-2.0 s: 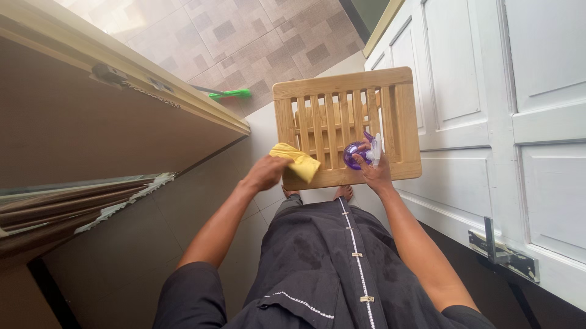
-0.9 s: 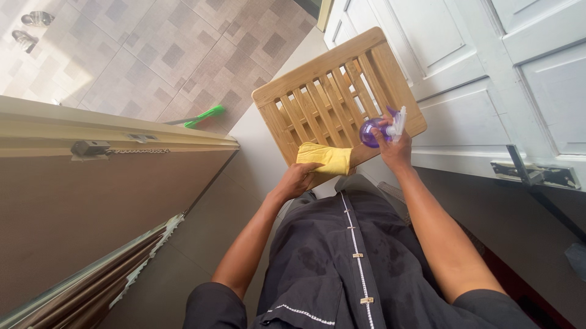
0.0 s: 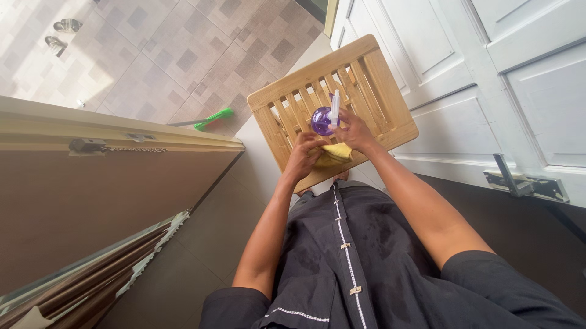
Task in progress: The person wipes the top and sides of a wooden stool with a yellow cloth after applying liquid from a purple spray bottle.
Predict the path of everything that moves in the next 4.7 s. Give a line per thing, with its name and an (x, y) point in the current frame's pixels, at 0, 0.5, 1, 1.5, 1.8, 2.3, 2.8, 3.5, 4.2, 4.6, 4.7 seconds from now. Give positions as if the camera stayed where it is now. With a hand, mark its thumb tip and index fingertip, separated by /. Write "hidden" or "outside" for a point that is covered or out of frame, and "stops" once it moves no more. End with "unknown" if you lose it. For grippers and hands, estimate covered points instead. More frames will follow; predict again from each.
yellow cloth: (336, 154) (350, 149) (413, 79) (370, 101) (373, 126) (427, 138) (391, 143) (376, 167) (332, 151) (339, 146) (345, 143)
purple spray bottle: (325, 119) (330, 120) (327, 121) (326, 119) (319, 122) (289, 106) (290, 107) (287, 111) (282, 102) (282, 107) (281, 111)
left hand: (322, 152)/(326, 143) (334, 150)/(332, 136) (341, 137)/(309, 100) (338, 134)/(319, 104) (329, 138)/(314, 104) (300, 124)/(282, 91) (301, 127)/(288, 89) (295, 128)/(289, 94) (283, 124)/(286, 95) (285, 127)/(287, 98) (284, 131)/(285, 105)
right hand: (328, 130)/(332, 107) (350, 160)/(353, 141) (411, 90)/(421, 81) (357, 135)/(361, 103) (359, 153)/(363, 126) (419, 148)/(429, 144) (366, 149)/(383, 135) (378, 181)/(382, 171) (310, 166)/(328, 146) (328, 160)/(339, 146) (343, 155)/(350, 151)

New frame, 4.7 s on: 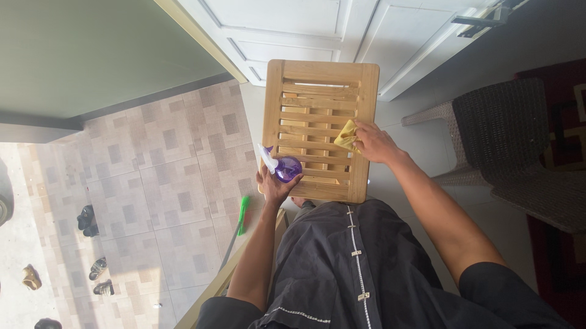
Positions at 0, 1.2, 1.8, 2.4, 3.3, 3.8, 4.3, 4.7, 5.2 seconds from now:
yellow cloth: (347, 135) (358, 107) (389, 138) (331, 119) (365, 94) (378, 149) (383, 72) (311, 86) (339, 149)
purple spray bottle: (285, 168) (289, 159) (289, 160) (294, 164) (292, 162) (292, 163) (285, 153) stops
left hand: (302, 178)/(282, 162) (307, 169)/(281, 147) (308, 170)/(280, 147) (310, 175)/(283, 146) (310, 176)/(284, 147) (309, 175)/(282, 146) (302, 166)/(275, 141) (300, 162)/(272, 135) (302, 164)/(279, 138)
right hand: (355, 144)/(356, 136) (345, 116)/(349, 102) (387, 136)/(395, 133) (324, 129)/(319, 121) (352, 101)/(355, 92) (387, 159)/(381, 156) (389, 76)/(399, 65) (298, 87)/(301, 76) (331, 159)/(320, 147)

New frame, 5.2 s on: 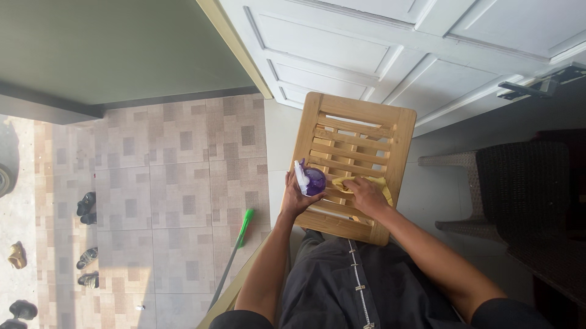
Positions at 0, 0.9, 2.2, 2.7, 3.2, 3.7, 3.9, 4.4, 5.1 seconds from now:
yellow cloth: (364, 187) (341, 163) (336, 171) (344, 180) (316, 155) (308, 144) (310, 142) (306, 142) (322, 123)
purple spray bottle: (310, 181) (315, 185) (361, 199) (374, 212) (367, 220) (364, 221) (364, 219) (364, 216) (360, 220)
left hand: (325, 197)/(306, 166) (330, 202)/(313, 170) (364, 215)/(354, 183) (341, 171)/(339, 151) (322, 169)/(314, 151) (326, 162)/(310, 133) (334, 175)/(310, 132) (312, 163)/(313, 143) (310, 131)/(313, 118)
right hand: (354, 195)/(344, 182) (333, 175)/(321, 166) (352, 196)/(368, 169) (375, 202)/(379, 183) (365, 208)/(367, 190) (359, 210)/(361, 192) (361, 209)/(362, 190) (360, 205)/(360, 187) (355, 209)/(354, 192)

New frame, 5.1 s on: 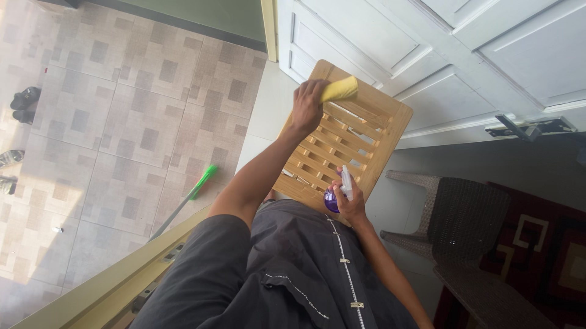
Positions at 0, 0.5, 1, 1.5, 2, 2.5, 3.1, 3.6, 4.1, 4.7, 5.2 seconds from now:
yellow cloth: (338, 90) (314, 96) (319, 136) (295, 130) (301, 126) (300, 61) (372, 99) (337, 81) (343, 154) (368, 78) (337, 67)
purple spray bottle: (336, 196) (340, 199) (340, 198) (368, 165) (359, 167) (362, 192) stops
left hand: (319, 96)/(327, 84) (316, 122)/(324, 98) (304, 148)/(317, 145) (286, 150)/(291, 136) (293, 142)/(294, 132) (296, 85)/(295, 72) (364, 119)/(384, 112) (334, 105)/(344, 91) (348, 165)/(346, 164) (371, 102)/(385, 97) (328, 94)/(341, 80)
right hand: (335, 185)/(339, 170) (339, 189)/(342, 172) (340, 187)/(342, 171) (374, 148)/(373, 137) (361, 142)/(358, 136) (365, 175)/(368, 167) (351, 192)/(366, 177) stops

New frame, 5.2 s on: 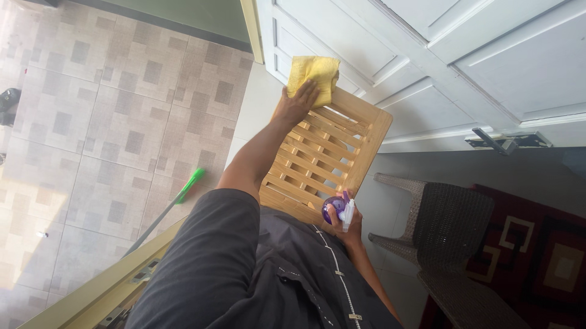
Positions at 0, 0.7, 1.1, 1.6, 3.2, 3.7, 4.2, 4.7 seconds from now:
yellow cloth: (313, 79) (290, 127) (286, 168) (290, 85) (282, 115) (289, 141) (294, 77) (281, 100)
purple spray bottle: (338, 210) (332, 191) (331, 181) (327, 184) (329, 186) (329, 186) (327, 185) (320, 183)
left hand: (307, 104)/(319, 89) (292, 148)/(297, 135) (280, 187)/(287, 178) (288, 114)/(298, 99) (278, 141)/(290, 124) (287, 157)/(293, 149) (296, 108)/(307, 90) (277, 124)/(284, 110)
right hand: (329, 206)/(341, 193) (323, 187)/(334, 175) (317, 178)/(332, 163) (314, 192)/(333, 167) unknown

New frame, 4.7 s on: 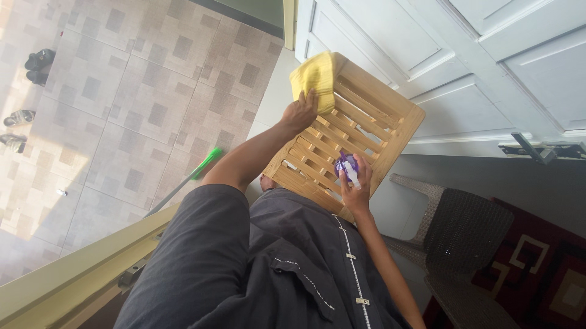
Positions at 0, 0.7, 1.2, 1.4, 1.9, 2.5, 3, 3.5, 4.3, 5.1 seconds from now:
yellow cloth: (314, 83) (383, 113) (343, 107) (320, 99) (335, 65) (352, 133) (306, 156) (338, 110) (330, 115) (293, 135)
purple spray bottle: (347, 168) (354, 174) (353, 175) (355, 175) (356, 174) (362, 180) (363, 181) (364, 178) (366, 165) (344, 181)
left hand: (307, 108)/(316, 94) (371, 123)/(380, 114) (321, 106)/(333, 103) (303, 110)/(303, 103) (327, 84)/(327, 69) (340, 145)/(343, 137) (305, 165)/(296, 160) (339, 130)/(342, 110) (327, 135)/(324, 121) (283, 131)/(278, 137)
right hand: (341, 172)/(356, 157) (347, 178)/(362, 162) (345, 179)/(361, 163) (346, 177)/(361, 161) (344, 178)/(360, 159) (347, 186)/(361, 164) (349, 186)/(363, 164) (350, 183)/(365, 163) (367, 152)/(377, 135) (338, 164)/(333, 153)

